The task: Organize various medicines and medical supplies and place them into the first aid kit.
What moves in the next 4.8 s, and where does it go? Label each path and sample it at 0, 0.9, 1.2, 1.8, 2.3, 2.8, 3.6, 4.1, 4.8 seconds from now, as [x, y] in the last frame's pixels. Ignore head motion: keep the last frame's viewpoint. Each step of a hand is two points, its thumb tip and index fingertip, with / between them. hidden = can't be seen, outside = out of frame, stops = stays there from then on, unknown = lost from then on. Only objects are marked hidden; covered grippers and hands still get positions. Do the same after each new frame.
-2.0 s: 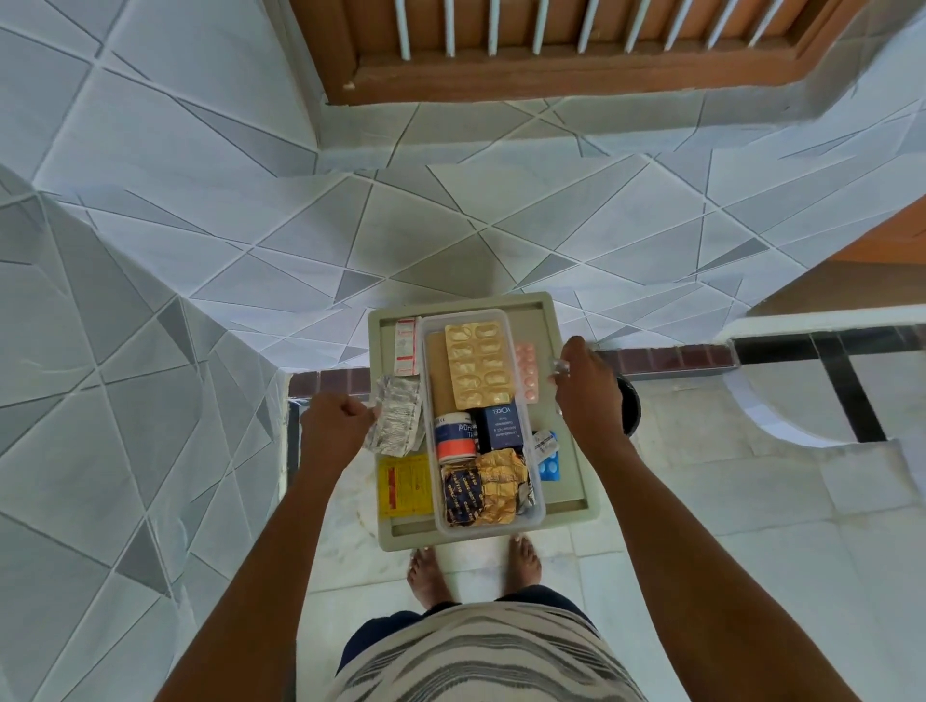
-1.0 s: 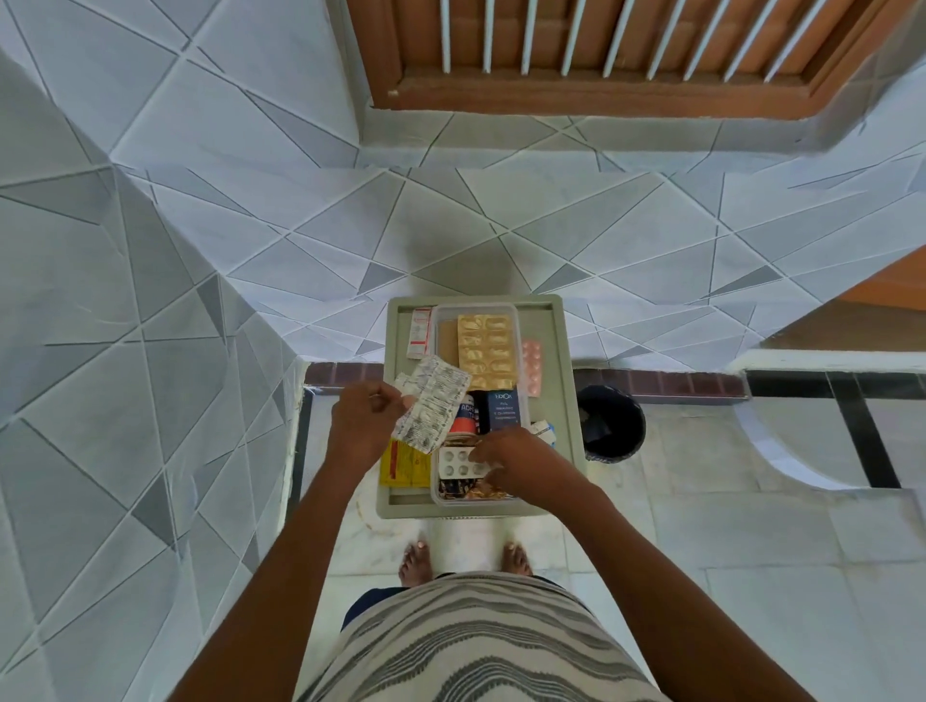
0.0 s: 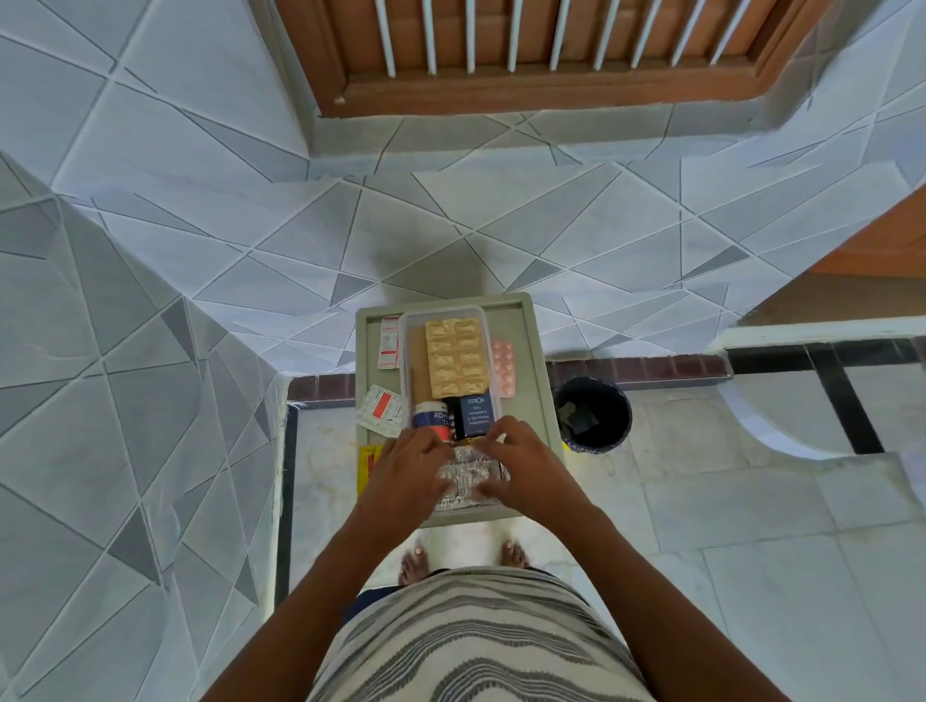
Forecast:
silver blister pack with red label: [382, 410] [382, 400] [380, 402] [392, 397] [432, 429] [445, 466] [442, 475] stops
pink pill blister pack: [503, 369] [504, 356] [512, 354] [474, 422] [476, 426] [476, 431] stops
yellow medicine packet: [369, 466] [369, 466] [369, 466] [369, 466] [369, 466] [369, 466] [381, 471] [379, 473] [401, 380]
small white printed tablet strip: [516, 433] [516, 433] [516, 433] hidden hidden hidden [519, 427] [520, 420] [478, 398]
left hand: [447, 490]/[448, 456] [400, 417]/[358, 389] [386, 401]/[356, 393] [375, 386]/[376, 385] [423, 412]/[422, 404] [443, 443]/[448, 428] [387, 478]/[364, 445] [379, 465]/[357, 447] [391, 379]/[376, 365]
right hand: [475, 485]/[475, 445] [500, 370]/[520, 369] [514, 373]/[522, 381] [468, 432]/[484, 401] [475, 429]/[489, 423] [477, 451]/[477, 441] [509, 443]/[522, 414] [529, 416]/[531, 415] [487, 395]/[483, 377]

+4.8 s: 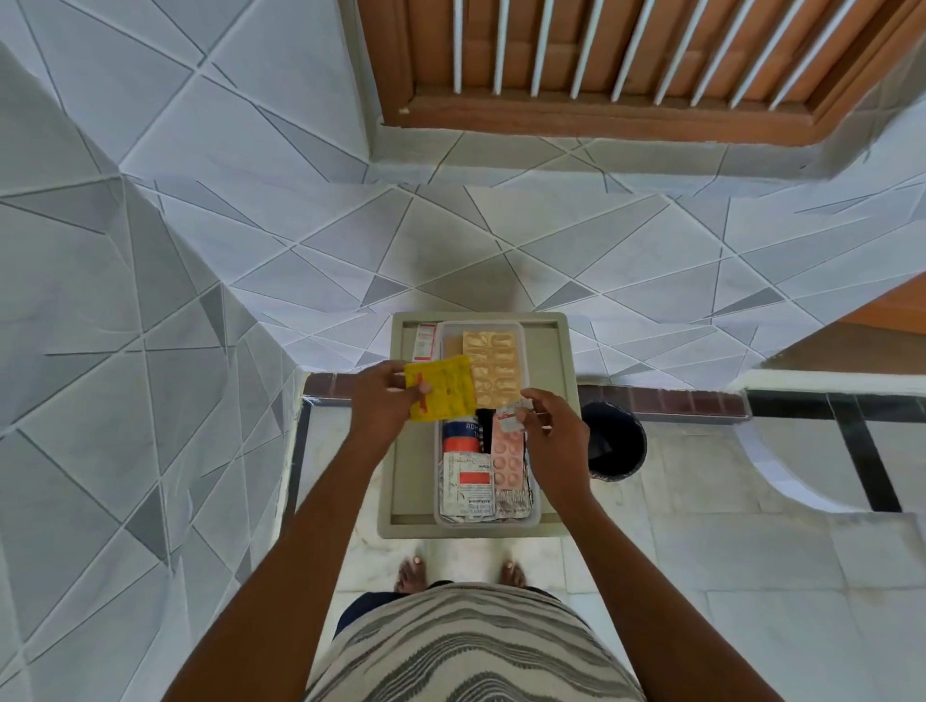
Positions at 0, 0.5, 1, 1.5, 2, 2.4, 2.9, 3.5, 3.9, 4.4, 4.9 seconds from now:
yellow medicine packet: [440, 388] [481, 344] [489, 349] stops
small white printed tablet strip: [514, 414] [510, 377] [496, 382] stops
blue pill blister pack: [547, 474] [547, 474] [546, 465] [546, 457] [546, 448] [544, 458] [542, 475] [524, 448] [499, 445] stops
narrow white and red tablet strip: [424, 342] [424, 342] [424, 342] [424, 340] [424, 338] [417, 347] [399, 373] [459, 449] [467, 439] [471, 458] [468, 459]
left hand: [431, 386]/[416, 370] [471, 340]/[452, 330] [481, 344]/[463, 328] [436, 332]/[442, 340] [431, 362]/[412, 341] [426, 364]/[412, 362] [409, 387]/[398, 381] [466, 462]/[456, 426] [478, 450]/[470, 433] [460, 451]/[454, 448] [438, 436]/[432, 451]
right hand: [524, 412]/[521, 394] [525, 378]/[522, 352] [507, 383]/[513, 376] [529, 387]/[527, 386] [536, 461]/[555, 446] [532, 461]/[550, 459] [542, 464]/[559, 454] [534, 433]/[537, 425] [507, 428]/[507, 421] [525, 438]/[520, 429] [542, 471]/[525, 474]

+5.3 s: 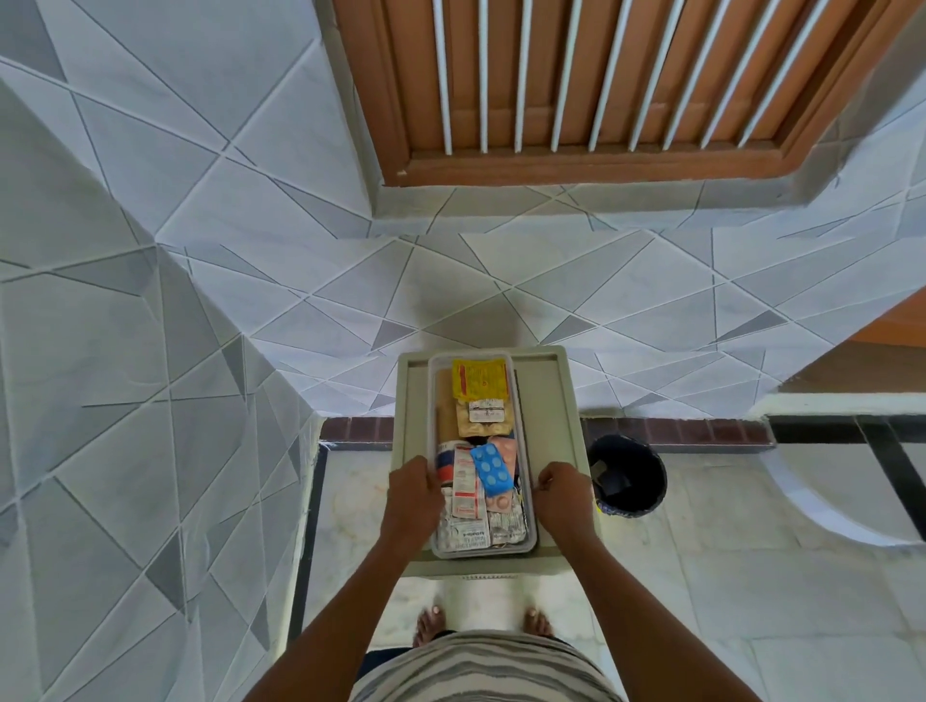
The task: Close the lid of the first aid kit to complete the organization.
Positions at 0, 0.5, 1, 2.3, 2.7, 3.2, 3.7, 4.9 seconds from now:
silver blister pack with red label: [466, 525] [424, 525] [416, 520] [471, 510] hidden hidden hidden hidden
pink pill blister pack: [502, 476] [463, 472] [455, 466] hidden hidden hidden hidden hidden
yellow medicine packet: [479, 379] [438, 379] [429, 374] [464, 363] hidden hidden hidden hidden
small white printed tablet strip: [486, 411] [445, 410] [436, 404] hidden hidden hidden hidden hidden
blue pill blister pack: [491, 469] [450, 466] [440, 460] [489, 456] hidden hidden hidden hidden
narrow white and red tablet strip: [464, 483] [424, 482] [415, 477] [469, 477] hidden hidden hidden hidden
clear plastic first aid box: [479, 452] [438, 451] [432, 446] [479, 446] [479, 446] [479, 446] [479, 446] [480, 431]
dark lid with green first aid label: hidden [501, 457] [490, 450] [524, 414] [497, 444] [484, 440] stops
left hand: [434, 473]/[433, 484] [399, 466]/[394, 479] [390, 464]/[386, 475] [499, 385]/[500, 385] [462, 403]/[465, 408] [444, 408]/[444, 425] [439, 408]/[444, 431] [440, 325]/[436, 357]
right hand: [546, 497]/[540, 492] [505, 499]/[536, 481] [518, 480]/[531, 480] [543, 436]/[567, 418] [551, 450]/[545, 449] [527, 439]/[527, 442] [522, 436]/[526, 440] [512, 328]/[515, 364]

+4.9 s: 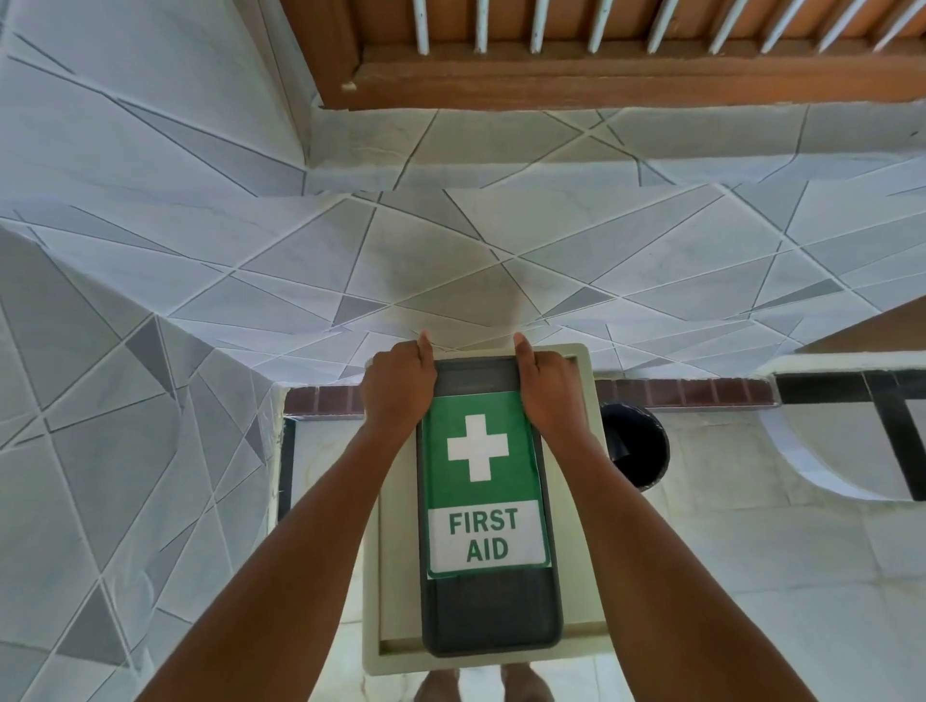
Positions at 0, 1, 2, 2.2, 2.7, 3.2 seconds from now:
clear plastic first aid box: [485, 504] [483, 518] [483, 529] [485, 534] [507, 543] [515, 542]
dark lid with green first aid label: [485, 496] [483, 499] [481, 503] [483, 505] [502, 513] [504, 508]
left hand: [421, 330]/[416, 369] [413, 443]/[419, 477] [426, 569]/[440, 579] [428, 566]/[428, 540] [453, 575]/[443, 528] [452, 564]/[446, 526]
right hand: [523, 335]/[526, 387] [542, 430]/[532, 469] [546, 553]/[540, 583] [544, 550]/[542, 541] [565, 558]/[558, 544] [565, 549]/[558, 543]

